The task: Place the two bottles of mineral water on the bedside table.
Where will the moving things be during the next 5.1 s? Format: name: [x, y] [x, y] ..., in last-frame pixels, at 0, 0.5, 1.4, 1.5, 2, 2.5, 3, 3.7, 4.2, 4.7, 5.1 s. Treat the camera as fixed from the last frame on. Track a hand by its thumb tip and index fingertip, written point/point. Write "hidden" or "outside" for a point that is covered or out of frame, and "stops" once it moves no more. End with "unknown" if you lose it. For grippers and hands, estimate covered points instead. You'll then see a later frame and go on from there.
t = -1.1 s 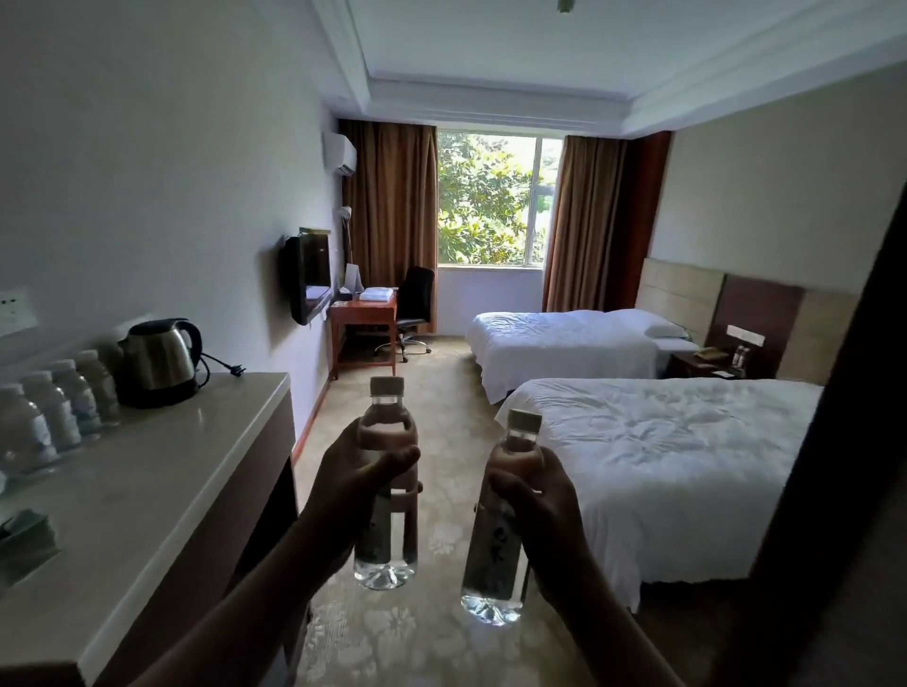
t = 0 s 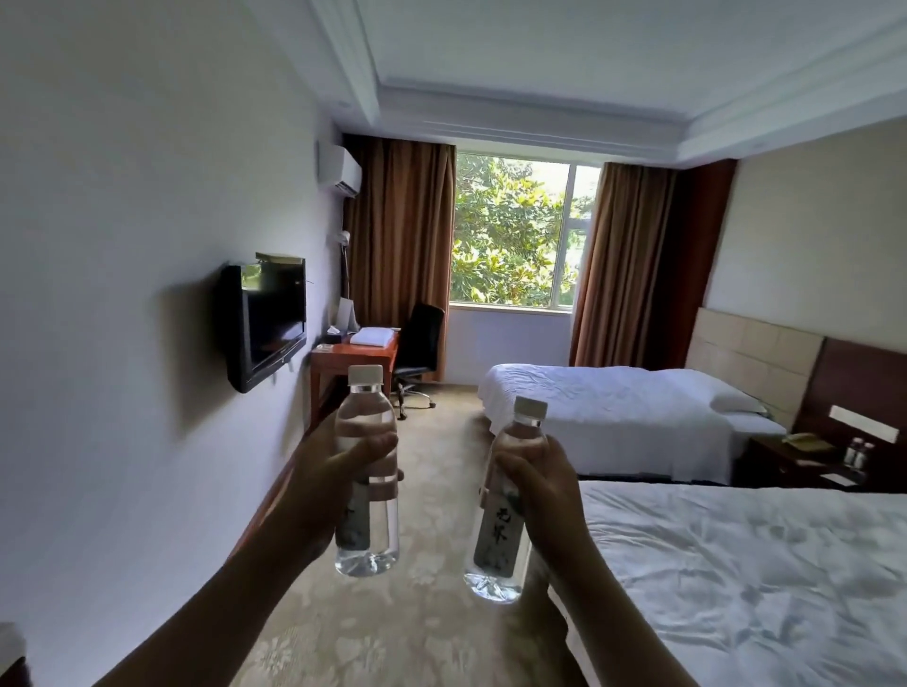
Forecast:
clear water bottle with white cap: [367, 475] [440, 368] [440, 307] [445, 301] [469, 297] [513, 293] [577, 302] [656, 308] [713, 314] [760, 327] [801, 345]
clear water bottle with white cap: [509, 503] [509, 390] [475, 314] [476, 309] [490, 303] [536, 303] [589, 309] [670, 318] [726, 324] [781, 339] [824, 356]
left hand: [395, 439]/[389, 408] [456, 352]/[451, 339] [449, 299]/[446, 295] [454, 294]/[451, 291] [476, 292]/[474, 289] [518, 289]/[519, 286] [581, 299]/[585, 298] [659, 305]/[666, 305] [718, 313]/[721, 310] [765, 325]/[769, 325] [807, 345]/[809, 343]
right hand: [492, 456]/[505, 458] [503, 363]/[507, 370] [470, 301]/[473, 303] [472, 297]/[475, 300] [488, 293]/[491, 294] [533, 296]/[537, 300] [592, 303]/[598, 302] [669, 312]/[678, 314] [726, 319]/[734, 321] [781, 334]/[790, 337] [820, 351]/[830, 357]

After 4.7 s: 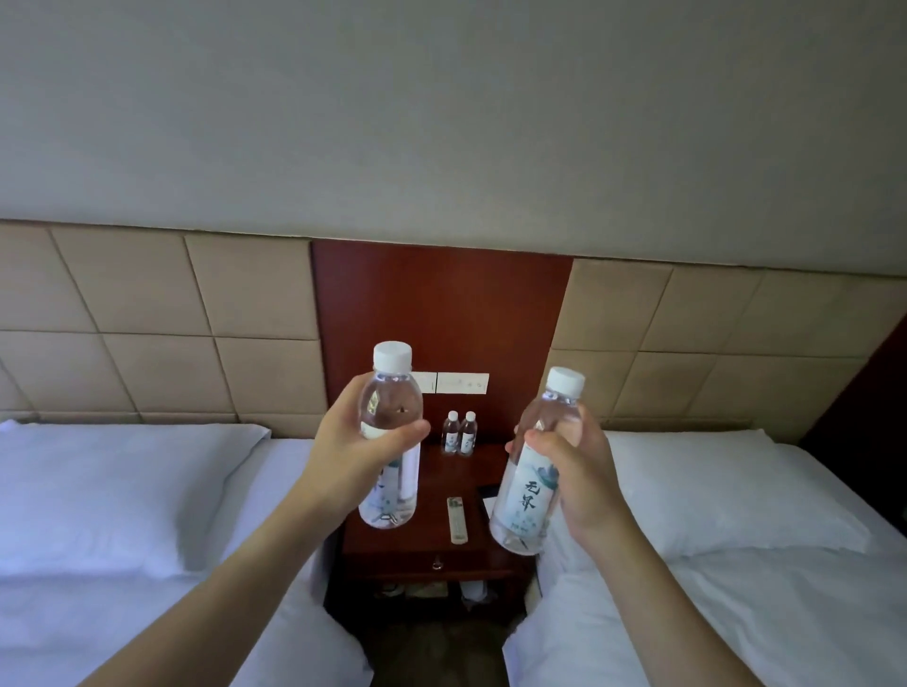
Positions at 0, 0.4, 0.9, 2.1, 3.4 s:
clear water bottle with white cap: [390, 439] [431, 357] [435, 387] [430, 446] [427, 442]
clear water bottle with white cap: [539, 465] [507, 372] [493, 384] [489, 449] [488, 439]
left hand: [426, 429]/[408, 392] [451, 354]/[436, 339] [448, 397]/[438, 375] [441, 457]/[429, 441] [434, 459]/[429, 449]
right hand: [525, 442]/[531, 420] [497, 360]/[499, 358] [487, 384]/[489, 374] [481, 461]/[485, 444] [480, 456]/[478, 445]

